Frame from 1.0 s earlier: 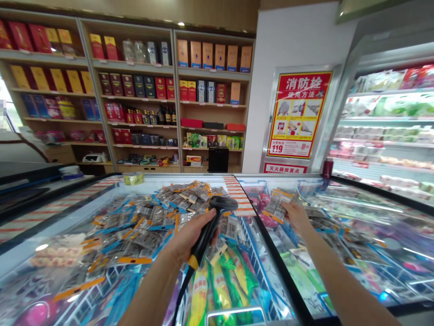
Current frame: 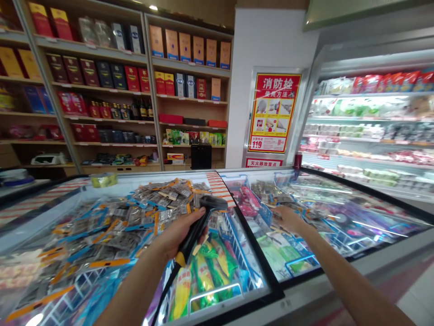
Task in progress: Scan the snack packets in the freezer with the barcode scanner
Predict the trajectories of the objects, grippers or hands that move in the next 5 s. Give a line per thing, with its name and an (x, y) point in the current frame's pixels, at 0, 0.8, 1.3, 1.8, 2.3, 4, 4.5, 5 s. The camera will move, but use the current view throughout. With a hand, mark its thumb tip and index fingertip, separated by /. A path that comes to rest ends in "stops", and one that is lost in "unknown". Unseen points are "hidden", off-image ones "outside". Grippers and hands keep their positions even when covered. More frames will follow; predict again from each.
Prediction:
black and yellow barcode scanner: (198, 225) (205, 222) (208, 230) (211, 231) (211, 234) (243, 207) (276, 221) (267, 233)
clear snack packet with orange trim: hidden (267, 197) (252, 193) (251, 194) (250, 195) hidden hidden hidden
left hand: (205, 211)/(207, 226) (210, 207)/(214, 219) (215, 215)/(217, 229) (217, 215)/(217, 231) (218, 217)/(220, 232) (243, 199)/(241, 200) (239, 212)/(234, 208) unknown
right hand: (278, 219)/(269, 212) (267, 195)/(269, 194) (255, 191)/(256, 187) (253, 191)/(253, 188) (252, 191)/(253, 187) (249, 198)/(241, 202) (269, 207)/(269, 217) (257, 217)/(257, 227)

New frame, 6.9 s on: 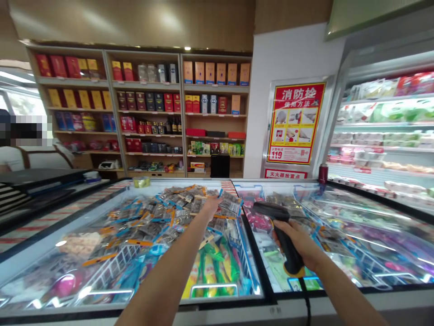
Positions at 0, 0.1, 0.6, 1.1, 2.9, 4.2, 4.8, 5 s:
black and yellow barcode scanner: (283, 236) (276, 235) (259, 239) (259, 236) (314, 225) (307, 229) (275, 247) (268, 247)
blue-edged snack packet: hidden (228, 206) (218, 202) (219, 197) (266, 207) hidden hidden hidden
right hand: (274, 221)/(275, 231) (267, 221)/(269, 232) (253, 218)/(250, 228) (252, 216)/(250, 225) (309, 214)/(308, 218) (299, 215)/(299, 221) (263, 230)/(266, 244) (257, 232)/(258, 243)

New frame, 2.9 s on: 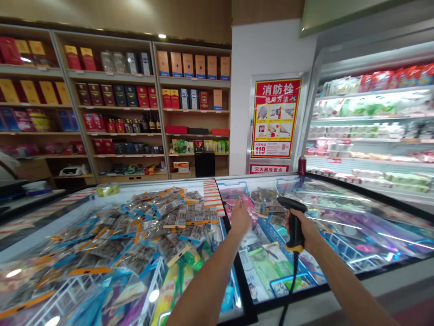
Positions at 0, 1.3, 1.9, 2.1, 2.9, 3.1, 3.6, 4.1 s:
black and yellow barcode scanner: (294, 222) (286, 229) (253, 256) (246, 258) (295, 227) (301, 228) (309, 231) (274, 231)
clear packet of brown snacks: hidden hidden (194, 207) (187, 209) (179, 200) (231, 200) (267, 219) hidden
left hand: (247, 215)/(248, 203) (252, 238)/(243, 224) (190, 208)/(194, 199) (185, 208)/(190, 197) (187, 194)/(185, 183) (227, 200)/(226, 191) (266, 226)/(261, 214) (213, 220)/(224, 223)
right hand: (289, 211)/(288, 216) (279, 215)/(278, 221) (240, 238)/(243, 253) (233, 242)/(235, 253) (284, 213)/(288, 224) (291, 214)/(293, 225) (299, 217)/(299, 228) (265, 216)/(266, 227)

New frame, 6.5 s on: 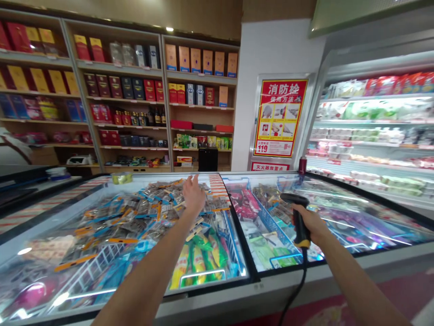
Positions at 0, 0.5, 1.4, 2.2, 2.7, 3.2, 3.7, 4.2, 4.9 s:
black and yellow barcode scanner: (299, 218) (243, 216) (208, 220) (203, 218) (201, 216) (202, 218) (208, 211) (209, 223) (212, 226)
blue-edged snack packet: hidden hidden hidden hidden (252, 196) (248, 207) (255, 192) (257, 195) hidden
left hand: (201, 189)/(198, 175) (246, 208)/(249, 208) (207, 207)/(217, 216) (203, 205)/(211, 218) (201, 203)/(210, 214) (203, 204)/(211, 213) (208, 198)/(216, 208) (213, 207)/(221, 217) (219, 209)/(221, 223)

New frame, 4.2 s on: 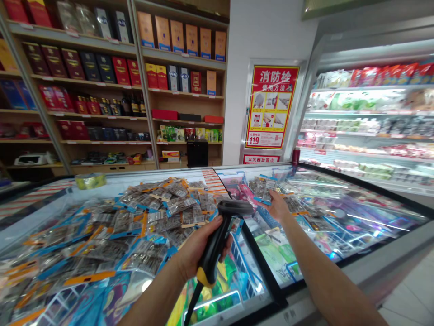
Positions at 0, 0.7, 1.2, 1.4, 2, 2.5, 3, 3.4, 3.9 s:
black and yellow barcode scanner: (218, 239) (223, 244) (222, 243) (218, 238) (218, 241) (218, 243) (213, 225) (217, 238) (213, 233)
left hand: (222, 216)/(232, 229) (230, 219)/(234, 237) (229, 219)/(233, 238) (224, 214)/(229, 236) (224, 217)/(231, 233) (224, 216)/(232, 232) (215, 204)/(223, 218) (219, 210)/(231, 228) (218, 209)/(225, 227)

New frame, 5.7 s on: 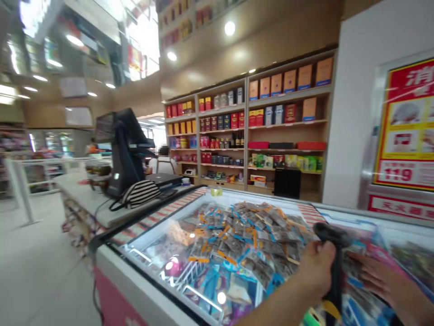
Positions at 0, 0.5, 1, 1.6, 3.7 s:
black and yellow barcode scanner: (332, 264) (335, 262) (346, 285) (366, 308) hidden
blue-edged snack packet: hidden (293, 232) (265, 214) (263, 211) hidden
left hand: (327, 240)/(329, 246) (301, 236)/(297, 237) (258, 218)/(257, 215) (257, 215)/(255, 212) (264, 265)/(263, 243)
right hand: (361, 257)/(352, 257) (324, 242)/(320, 239) (322, 253)/(322, 264) (334, 266)/(337, 281) unknown

